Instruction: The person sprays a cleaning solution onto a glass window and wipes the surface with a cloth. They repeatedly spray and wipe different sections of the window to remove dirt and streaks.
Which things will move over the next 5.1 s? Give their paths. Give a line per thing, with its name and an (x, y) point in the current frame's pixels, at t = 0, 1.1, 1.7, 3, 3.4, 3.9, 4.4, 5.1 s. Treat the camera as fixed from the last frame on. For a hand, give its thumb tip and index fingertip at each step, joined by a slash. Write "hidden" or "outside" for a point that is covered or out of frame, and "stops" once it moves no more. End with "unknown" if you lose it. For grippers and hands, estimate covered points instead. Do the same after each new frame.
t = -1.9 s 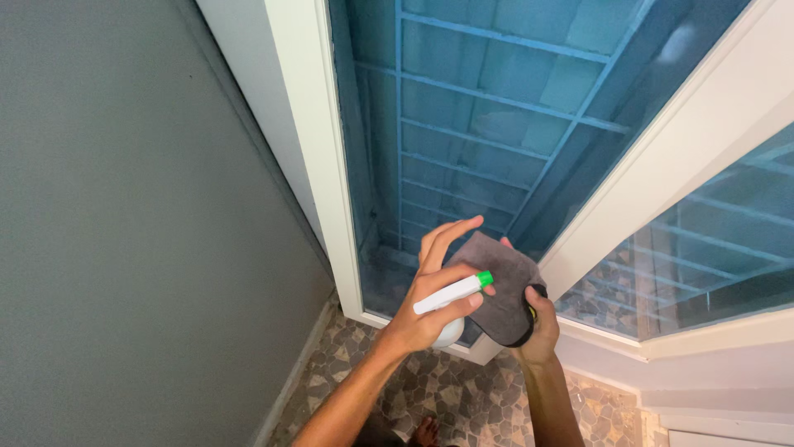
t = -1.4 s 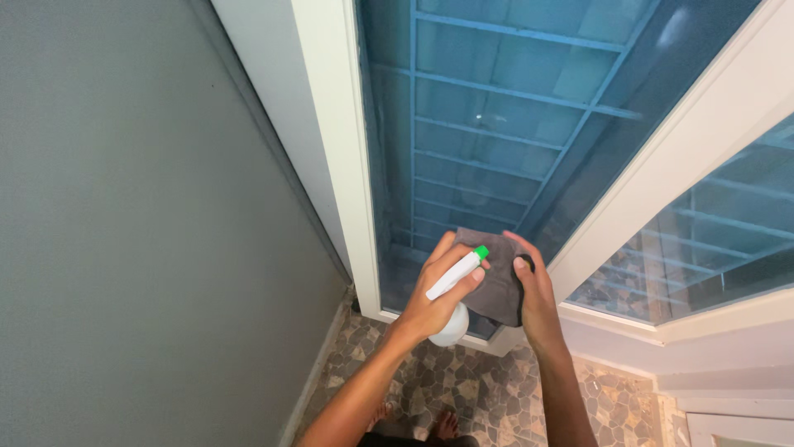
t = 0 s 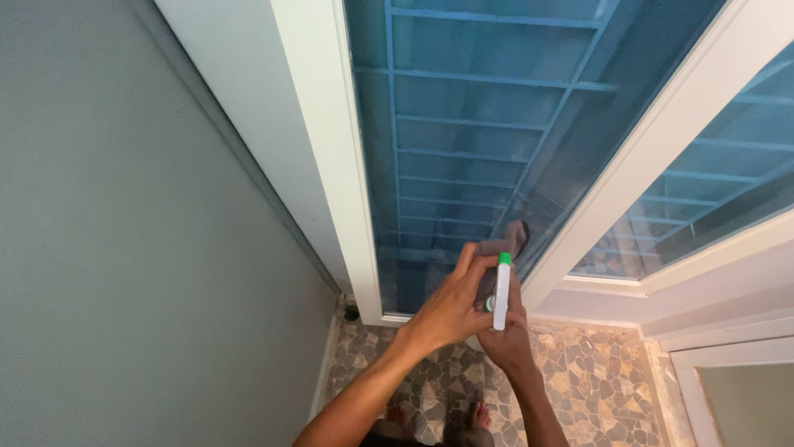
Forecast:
white spray bottle with green nozzle: (496, 298) (575, 306) (603, 289) (588, 247) (595, 250) (577, 254) (562, 237) (541, 241)
gray and yellow cleaning cloth: (501, 252) (420, 260) (503, 209) (485, 135) (475, 40) (400, 10) outside outside
left hand: (498, 317)/(498, 260) (418, 275)/(408, 259) (532, 229)/(538, 193) (502, 173)/(537, 143) (518, 91)/(539, 41) (451, 43)/outside (453, 32)/outside (497, 1)/outside
right hand: (477, 307)/(502, 260) (558, 297)/(546, 257) (583, 274)/(579, 240) (568, 232)/(581, 204) (572, 241)/(587, 206) (556, 243)/(565, 214) (540, 227)/(551, 193) (523, 227)/(534, 199)

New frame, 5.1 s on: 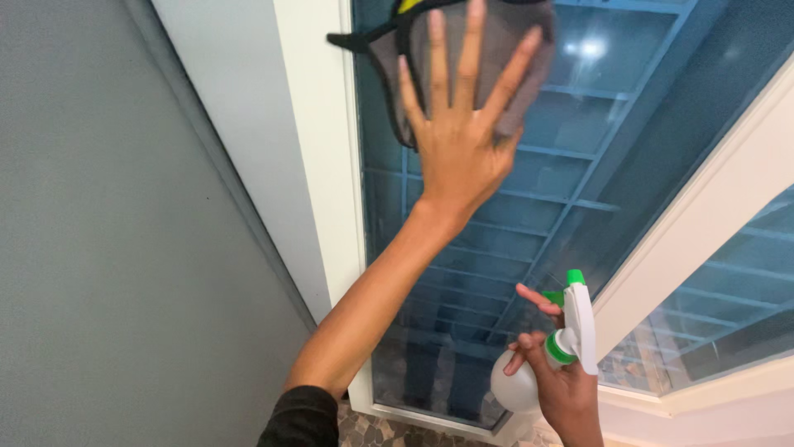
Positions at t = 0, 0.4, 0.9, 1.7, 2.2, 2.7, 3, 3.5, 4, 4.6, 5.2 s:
white spray bottle with green nozzle: (547, 354) (613, 367) (655, 377) (653, 380) (593, 359) (599, 353) (615, 356) (611, 357) (580, 349) (597, 358) (619, 358)
gray and yellow cleaning cloth: (462, 65) (469, 59) (658, 120) (613, 71) (415, 60) (444, 18) (566, 12) (674, 69) (406, 41) (456, 90) (623, 156)
left hand: (509, 111)/(537, 54) (509, 104)/(543, 52) (638, 164)/(753, 141) (632, 120)/(697, 71) (475, 92)/(482, 29) (517, 35)/outside (646, 37)/outside (706, 140)/(765, 77) (481, 59)/outside (526, 122)/(514, 67) (664, 224)/(688, 168)
right hand: (528, 334)/(541, 304) (592, 347)/(606, 312) (626, 359)/(640, 325) (625, 363)/(635, 329) (568, 344)/(576, 307) (571, 337)/(588, 301) (592, 340)/(607, 307) (589, 338)/(600, 307) (557, 333)/(569, 300) (575, 342)/(587, 310) (595, 342)/(605, 310)

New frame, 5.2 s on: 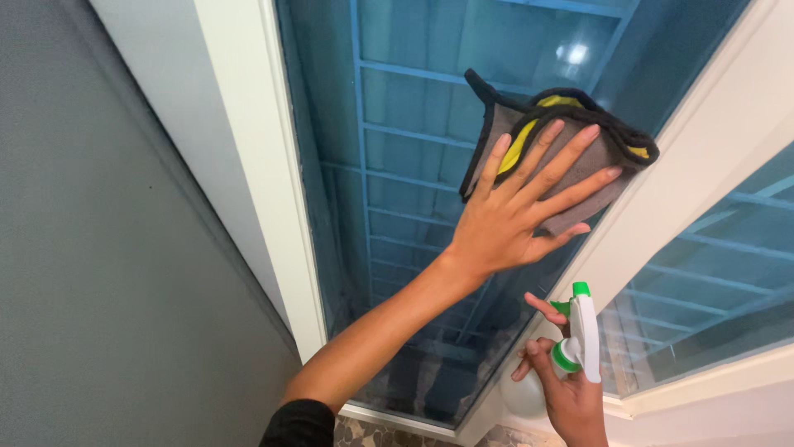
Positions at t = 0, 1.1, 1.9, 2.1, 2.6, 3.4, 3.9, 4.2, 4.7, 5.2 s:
white spray bottle with green nozzle: (556, 360) (529, 347) (530, 353) (510, 348) (521, 354) (567, 368) (579, 374) (578, 378) (529, 384) (476, 417)
gray and yellow cleaning cloth: (555, 158) (412, 153) (483, 229) (405, 206) (356, 208) (515, 247) (562, 165) (524, 256) (471, 309) (435, 371)
left hand: (593, 227)/(614, 171) (477, 193)/(463, 140) (494, 264)/(524, 240) (430, 235)/(446, 212) (400, 227)/(397, 194) (509, 277)/(557, 256) (603, 206)/(621, 167) (521, 277)/(567, 265) (470, 330)/(481, 319) (422, 363)/(440, 359)
right hand: (535, 344)/(545, 312) (510, 329)/(524, 299) (511, 335)/(525, 303) (490, 335)/(502, 301) (501, 339)/(513, 314) (545, 353)/(560, 329) (558, 356)/(573, 329) (557, 359)/(581, 332) (509, 366)/(525, 359) (461, 391)/(480, 386)

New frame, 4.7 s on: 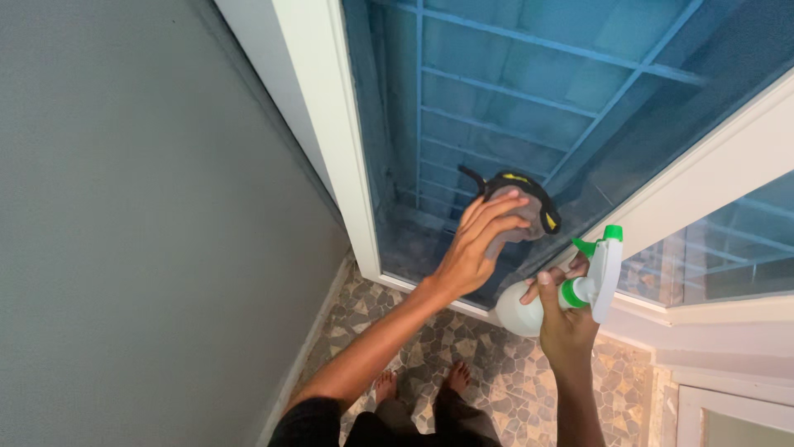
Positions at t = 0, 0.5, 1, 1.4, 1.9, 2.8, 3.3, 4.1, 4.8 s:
white spray bottle with green nozzle: (562, 294) (500, 317) (479, 330) (534, 331) (595, 331) (684, 323) (673, 270) (733, 247) outside
gray and yellow cleaning cloth: (514, 211) (462, 270) (448, 278) (489, 275) (471, 246) (566, 162) outside outside outside
left hand: (507, 233)/(522, 222) (450, 261)/(468, 259) (435, 269)/(457, 266) (467, 276)/(488, 266) (450, 251)/(462, 226) (577, 208)/(634, 184) (664, 29)/outside (728, 65)/outside outside
right hand: (543, 275)/(564, 270) (488, 291)/(510, 288) (470, 295)/(515, 264) (524, 300)/(568, 257) (588, 296)/(591, 256) (677, 286)/(737, 236) (672, 229)/(747, 176) (745, 197)/outside outside

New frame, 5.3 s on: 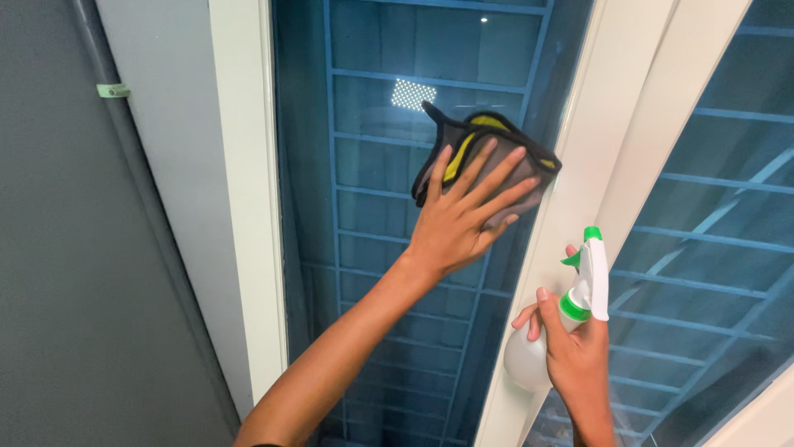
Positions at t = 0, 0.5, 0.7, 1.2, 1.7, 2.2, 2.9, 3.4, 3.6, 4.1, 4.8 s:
white spray bottle with green nozzle: (560, 320) (559, 322) (558, 325) (555, 324) (526, 322) (531, 325) (549, 333) (550, 334) (548, 335) (551, 335) (564, 353)
gray and yellow cleaning cloth: (485, 168) (478, 234) (471, 234) (472, 258) (369, 146) (402, 147) (403, 133) (465, 203) (481, 176) (478, 253) (457, 247)
left hand: (516, 218)/(535, 179) (505, 281)/(523, 243) (490, 277)/(517, 250) (494, 302)/(521, 275) (414, 175)/(418, 135) (433, 191)/(452, 152) (438, 173)/(454, 136) (470, 251)/(509, 222) (499, 227)/(526, 187) (469, 301)/(508, 274) (466, 281)/(500, 258)
right hand: (544, 292)/(572, 247) (544, 292)/(569, 250) (542, 296)/(568, 255) (541, 297)/(568, 257) (510, 293)/(533, 251) (519, 301)/(541, 253) (537, 305)/(560, 262) (538, 309)/(566, 262) (537, 310)/(564, 263) (536, 307)/(558, 263) (552, 328)/(575, 287)

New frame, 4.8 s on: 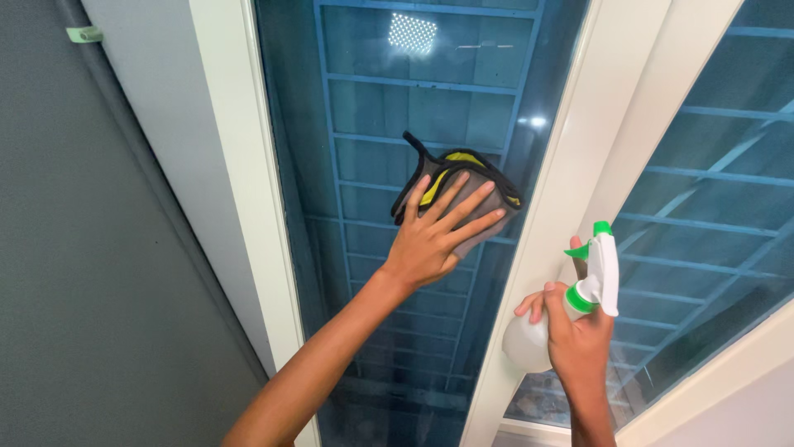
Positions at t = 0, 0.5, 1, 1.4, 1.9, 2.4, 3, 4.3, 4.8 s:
white spray bottle with green nozzle: (564, 309) (580, 333) (566, 346) (516, 346) (423, 326) (300, 296) (300, 252) (212, 240) (154, 232)
gray and yellow cleaning cloth: (457, 199) (483, 212) (504, 284) (481, 277) (422, 244) (421, 290) (460, 316) (429, 168) (455, 79)
left hand: (466, 234)/(503, 210) (463, 220)/(483, 197) (473, 251)/(492, 246) (484, 292)/(440, 220) (430, 336)/(419, 263) (313, 249)/(333, 229) (293, 205)/(323, 188) (192, 189)/(232, 168) (134, 185)/(178, 168)
right hand: (554, 284)/(582, 241) (559, 305)/(546, 279) (540, 333)/(525, 307) (496, 329)/(491, 291) (408, 310)/(429, 274) (415, 314)/(424, 290) (487, 300)/(485, 284) (396, 207)/(385, 153) (421, 112)/(447, 55)

